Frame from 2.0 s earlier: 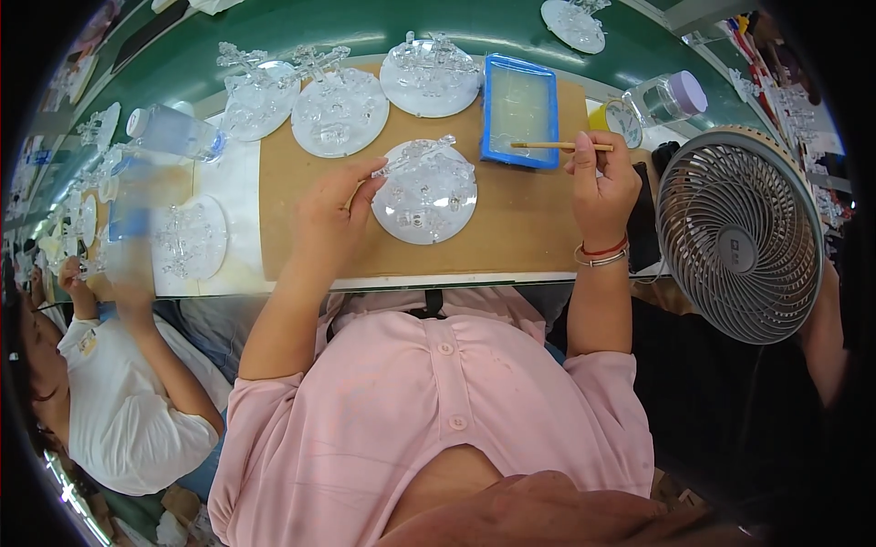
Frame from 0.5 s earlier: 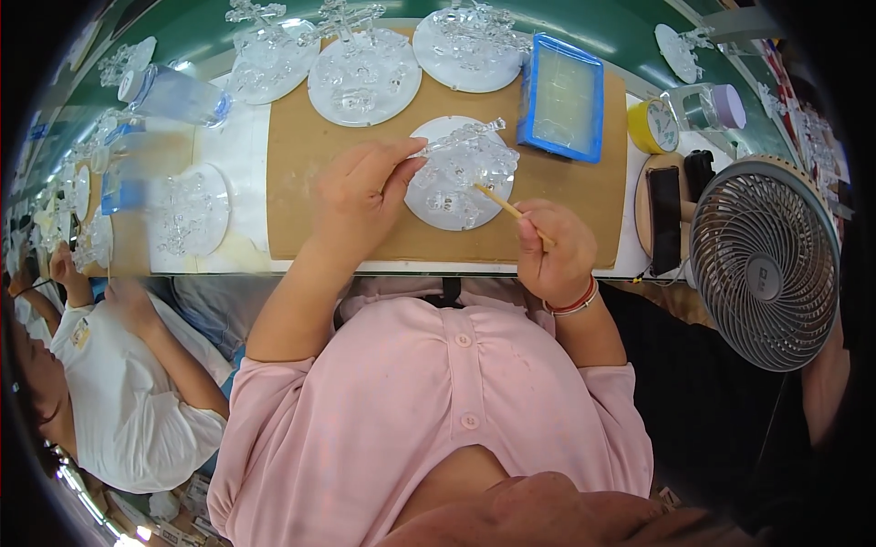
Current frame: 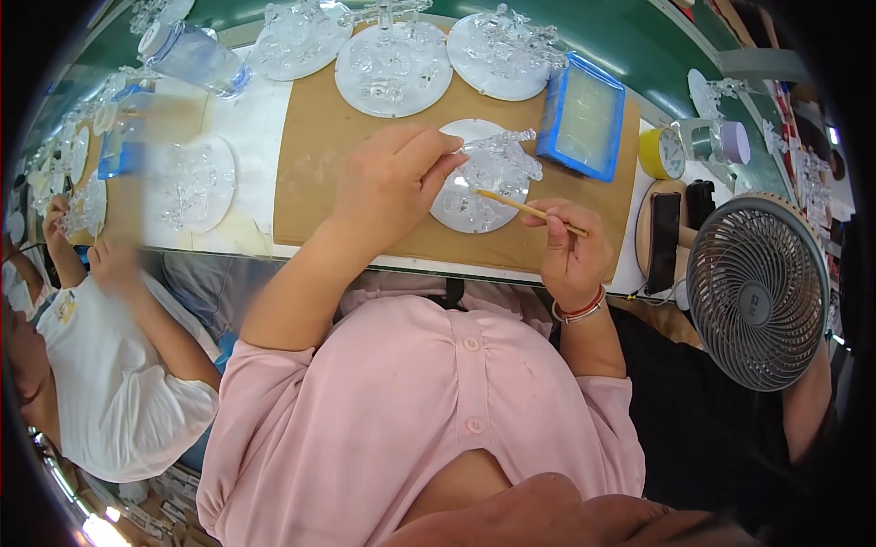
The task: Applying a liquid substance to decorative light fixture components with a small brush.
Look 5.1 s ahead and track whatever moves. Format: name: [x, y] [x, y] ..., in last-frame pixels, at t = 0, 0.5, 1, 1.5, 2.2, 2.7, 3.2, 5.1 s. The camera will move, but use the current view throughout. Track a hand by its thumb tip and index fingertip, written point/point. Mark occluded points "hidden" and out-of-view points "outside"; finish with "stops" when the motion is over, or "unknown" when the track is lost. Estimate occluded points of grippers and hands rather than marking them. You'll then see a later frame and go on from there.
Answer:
small wooden-handled brush: [531, 212] [513, 204] [478, 205] [512, 174] [541, 201] [538, 196] [567, 183] [561, 228]
right hand: [546, 219]/[548, 210] [516, 208]/[522, 202] [470, 221]/[479, 212] [524, 174]/[526, 170] [547, 201]/[553, 199] [545, 208]/[550, 201] [580, 183]/[579, 177] [564, 238]/[569, 232]

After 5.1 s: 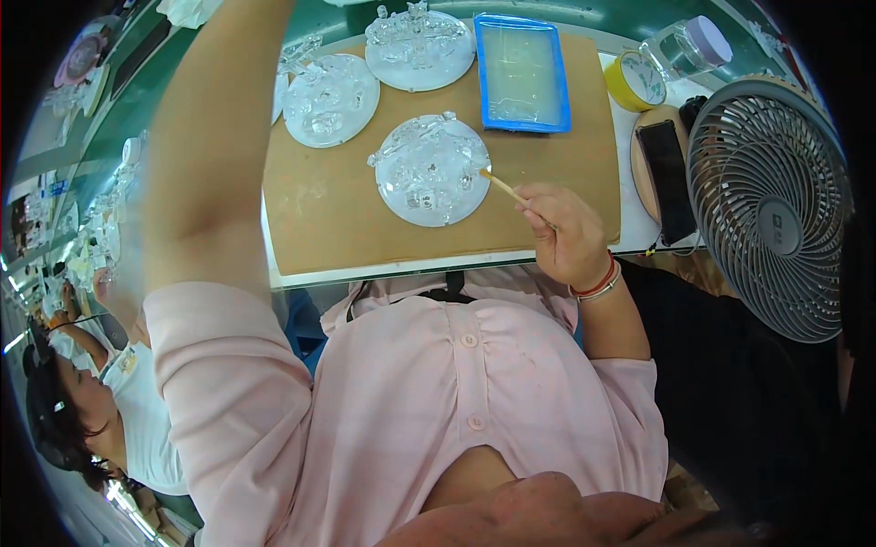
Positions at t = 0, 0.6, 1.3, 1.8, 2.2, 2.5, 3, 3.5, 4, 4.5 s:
small wooden-handled brush: [520, 198] [531, 201] [585, 128] [584, 170] [537, 188] [538, 168] [515, 218] [504, 215] [529, 209] [539, 187]
round white light fixture with clear ornaments: [431, 170] [431, 170] [431, 170] [431, 170] [433, 170] [435, 171] [432, 174] [433, 181] [433, 187] [440, 185]
round white light fixture with clear ornaments: hidden [223, 154] [262, 179] stops
left hand: outside [172, 208]/[144, 185] [260, 212]/[234, 196] [367, 187]/[364, 155] [377, 165]/[378, 142] [378, 164]/[381, 148] [377, 174]/[378, 160] [393, 164]/[394, 130] [391, 176]/[393, 147] [406, 183]/[388, 158]
right hand: [528, 208]/[529, 200] [543, 207]/[546, 202] [604, 126]/[609, 126] [618, 176]/[619, 172] [562, 182]/[562, 177] [556, 167]/[559, 163] [534, 213]/[535, 211] [521, 211]/[525, 213] [546, 203]/[548, 204] [554, 185]/[556, 181]

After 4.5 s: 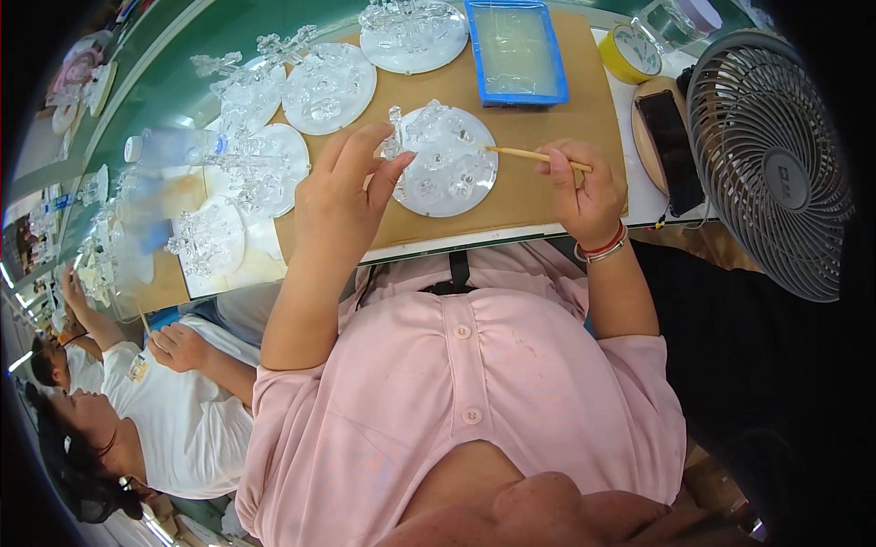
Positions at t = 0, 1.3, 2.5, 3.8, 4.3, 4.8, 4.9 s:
small wooden-handled brush: [541, 157] [524, 213] [528, 207] [592, 107] [578, 99] [535, 153] [528, 153]
left hand: [407, 157]/[387, 133] [424, 210]/[410, 125] [445, 208]/[386, 126] [412, 184]/[403, 169] [410, 186]/[395, 166] [397, 185]/[383, 169] [396, 185]/[382, 170]
right hand: [556, 154]/[557, 150] [530, 213]/[536, 213] [547, 212]/[549, 206] [615, 111]/[613, 104] [596, 101]/[599, 92] [551, 149]/[552, 145] [544, 148]/[546, 144]

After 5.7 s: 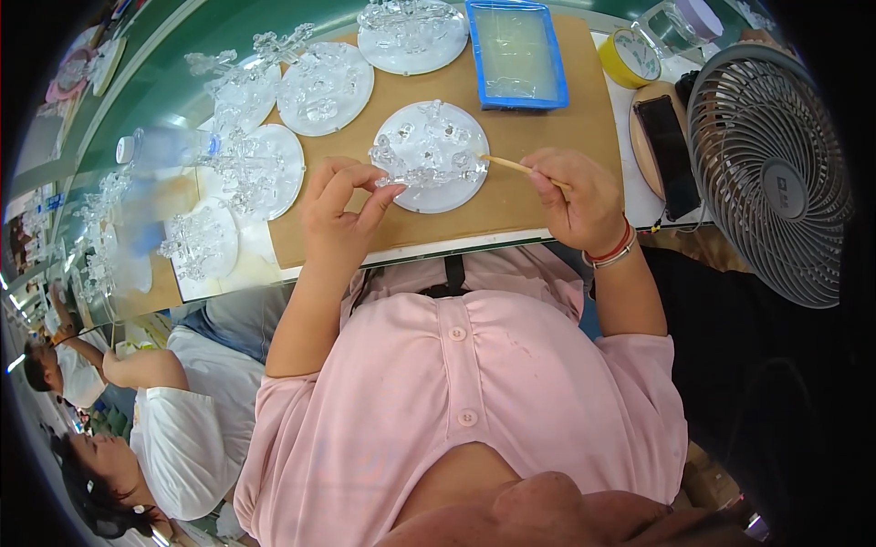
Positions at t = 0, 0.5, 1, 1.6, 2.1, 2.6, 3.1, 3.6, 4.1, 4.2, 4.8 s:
small wooden-handled brush: [526, 170] [526, 178] [521, 182] [507, 197] [512, 184] [536, 185] [521, 197] [568, 95] [550, 162] [537, 168] [539, 173]
left hand: [396, 186]/[381, 173] [404, 190]/[386, 178] [410, 192]/[393, 184] [400, 188]/[370, 160] [398, 175]/[389, 146] [404, 191]/[388, 168] [427, 201]/[409, 183] [428, 200]/[410, 184] [424, 198]/[410, 190] stops
right hand: [533, 172]/[540, 166] [532, 184]/[539, 178] [524, 192]/[529, 185] [520, 202]/[524, 197] [528, 185]/[529, 176] [552, 188]/[554, 177] [543, 190]/[544, 189] [587, 90]/[587, 89] [576, 159]/[572, 151] [559, 165]/[559, 158] [553, 165]/[553, 161]

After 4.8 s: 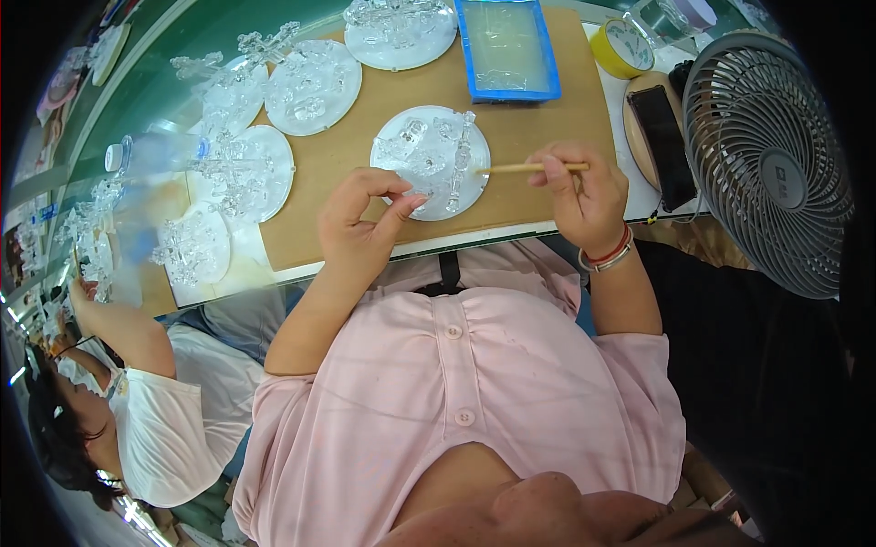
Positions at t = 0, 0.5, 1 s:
small wooden-handled brush: [532, 167] [531, 157] [517, 209]
left hand: [419, 196]/[403, 189] [433, 204]/[417, 196] [437, 208]/[418, 197]
right hand: [546, 158]/[546, 154] [546, 159]/[546, 156] [524, 205]/[527, 207]

